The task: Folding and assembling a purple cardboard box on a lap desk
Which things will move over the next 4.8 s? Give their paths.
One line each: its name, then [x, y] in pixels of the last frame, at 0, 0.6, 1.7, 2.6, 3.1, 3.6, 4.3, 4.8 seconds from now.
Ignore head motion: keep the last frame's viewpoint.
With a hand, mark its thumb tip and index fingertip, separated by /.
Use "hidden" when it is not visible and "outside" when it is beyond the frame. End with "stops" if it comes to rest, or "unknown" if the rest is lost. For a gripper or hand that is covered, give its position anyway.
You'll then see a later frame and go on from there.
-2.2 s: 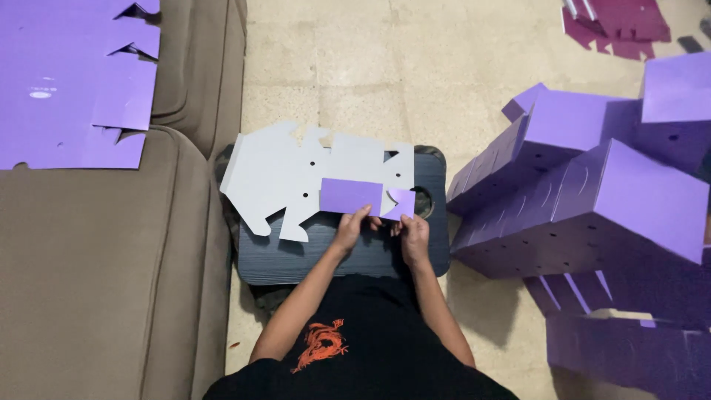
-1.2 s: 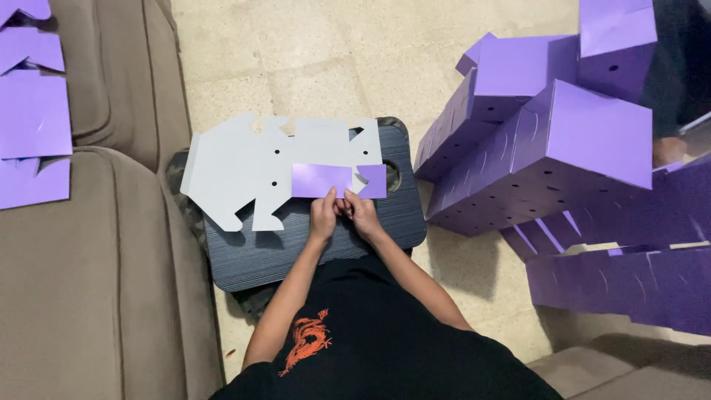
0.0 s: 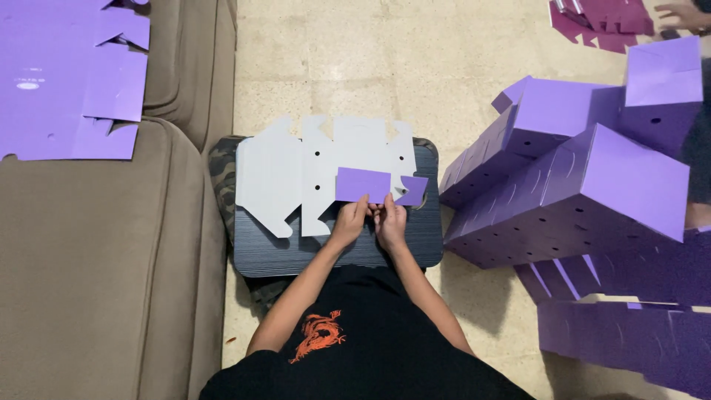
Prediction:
purple and white cardboard box blank: [330, 176] [329, 174] [332, 173] [324, 170] [331, 192] [332, 168] [336, 182] [341, 177]
left hand: [366, 196]/[373, 215] [354, 193]/[368, 214] [331, 196]/[350, 196] [331, 191]/[345, 209] [345, 232]/[338, 224] [324, 188]/[336, 201] [329, 202]/[340, 221] [329, 201]/[337, 218]
right hand: [388, 191]/[379, 205] [387, 195]/[376, 208] [385, 205]/[375, 216] [355, 194]/[350, 212] [368, 204]/[363, 217] [363, 185]/[363, 202] [338, 205]/[341, 221] [342, 200]/[343, 216]

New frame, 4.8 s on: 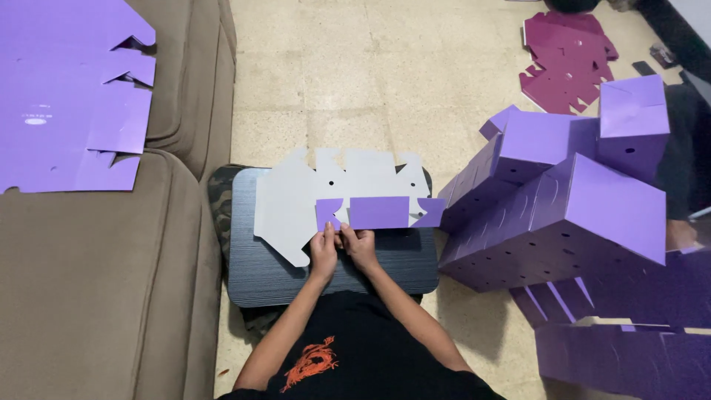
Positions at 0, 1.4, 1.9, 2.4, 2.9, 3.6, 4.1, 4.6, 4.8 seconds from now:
purple and white cardboard box blank: [341, 198] [352, 196] [352, 196] [347, 194] [361, 192] [358, 190] [362, 189] [356, 187] [363, 187]
left hand: [329, 222]/[337, 239] [347, 238]/[352, 239] [332, 225]/[346, 238] [330, 222]/[344, 239] [339, 225]/[347, 233] [338, 229]/[347, 245] [344, 227]/[347, 247] [337, 228]/[346, 246] [347, 229]/[346, 251]
right hand: [342, 220]/[343, 236] [362, 217]/[362, 232] [358, 220]/[361, 236] [350, 221]/[352, 230] [351, 221]/[353, 229] [354, 223]/[356, 227] [358, 220]/[358, 230] [354, 219]/[355, 233] [366, 217]/[366, 231]

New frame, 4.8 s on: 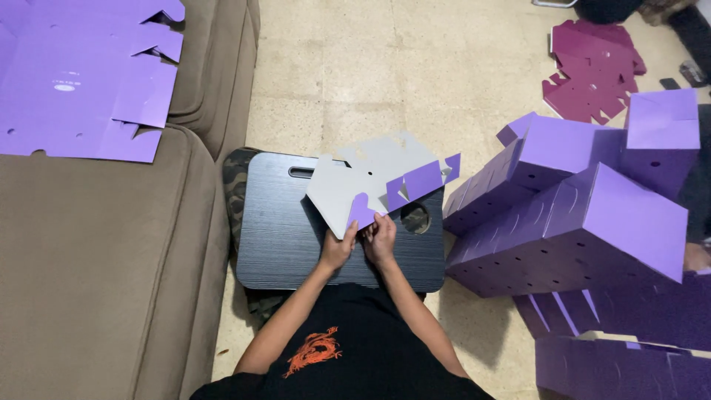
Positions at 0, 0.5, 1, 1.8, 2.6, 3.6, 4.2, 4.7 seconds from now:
purple and white cardboard box blank: [377, 181] [372, 178] [374, 176] [342, 180] [331, 181] [332, 181] [337, 181] [344, 181]
left hand: [357, 222]/[354, 243] [352, 218]/[355, 240] [350, 218]/[355, 241] [364, 229]/[373, 230] [359, 223]/[362, 237] [349, 217]/[361, 232] [348, 216]/[356, 229] [342, 214]/[355, 230]
right hand: [376, 211]/[375, 225] [373, 210]/[371, 223] [369, 209]/[364, 223] [378, 211]/[373, 213] [365, 216]/[361, 211] [366, 215]/[367, 230] stops

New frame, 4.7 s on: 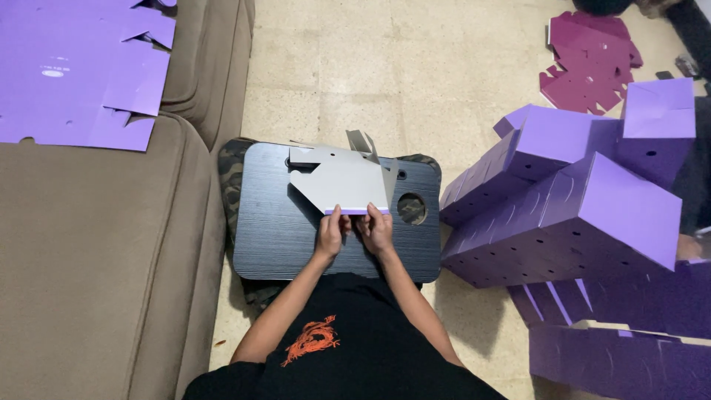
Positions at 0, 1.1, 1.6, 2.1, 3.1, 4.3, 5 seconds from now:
purple and white cardboard box blank: [341, 172] [348, 172] [358, 168] [318, 169] [320, 203] [326, 204] [319, 197]
left hand: [339, 205]/[352, 222] [339, 204]/[350, 214] [337, 204]/[340, 198] [330, 215]/[336, 198] [369, 205]/[373, 216] [380, 214]/[379, 227] [371, 207]/[371, 225]
right hand: [369, 202]/[365, 220] [358, 204]/[356, 218] [375, 197]/[371, 207] [379, 201]/[376, 209] [416, 201]/[397, 202] [402, 213]/[394, 227] [390, 213]/[377, 225]

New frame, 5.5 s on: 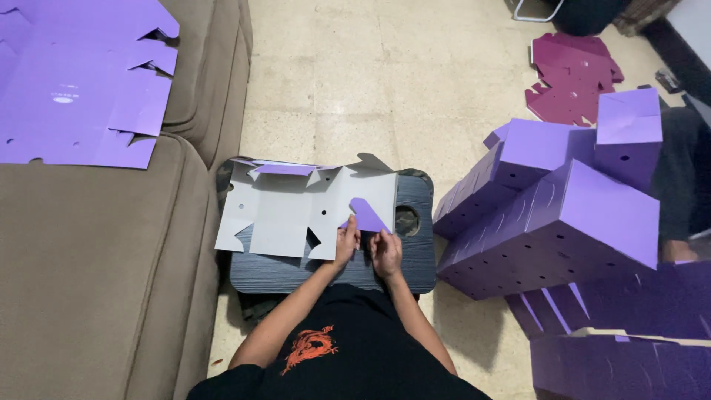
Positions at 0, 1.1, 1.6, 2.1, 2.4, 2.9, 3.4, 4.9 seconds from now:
purple and white cardboard box blank: [311, 210] [310, 206] [312, 208] [312, 209] [313, 209] [329, 211] [327, 209] [337, 213]
left hand: [353, 216]/[360, 237] [364, 221]/[370, 240] [349, 215]/[363, 242] [348, 216]/[361, 240] [345, 215]/[360, 234] [374, 236]/[366, 234] [350, 211]/[358, 224] [354, 211]/[359, 221]
right hand: [384, 227]/[375, 238] [382, 227]/[374, 240] [383, 226]/[375, 242] [387, 225]/[376, 240] [382, 224]/[372, 237] [399, 226]/[389, 239] [396, 228]/[385, 241] [362, 225]/[359, 241]

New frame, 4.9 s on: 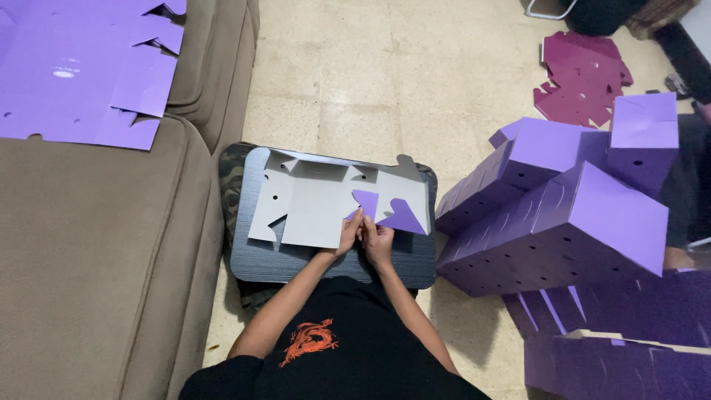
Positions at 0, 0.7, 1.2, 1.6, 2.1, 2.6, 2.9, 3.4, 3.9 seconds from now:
purple and white cardboard box blank: [339, 202] [342, 198] [351, 196] [354, 190] [356, 190] [360, 189] stops
right hand: [364, 216]/[360, 232] [371, 212]/[361, 228] [385, 210]/[376, 226] [386, 210]/[376, 225] [360, 212]/[358, 219] [368, 207]/[366, 226] [369, 208]/[368, 227] [361, 207]/[359, 226] [364, 209]/[361, 227]

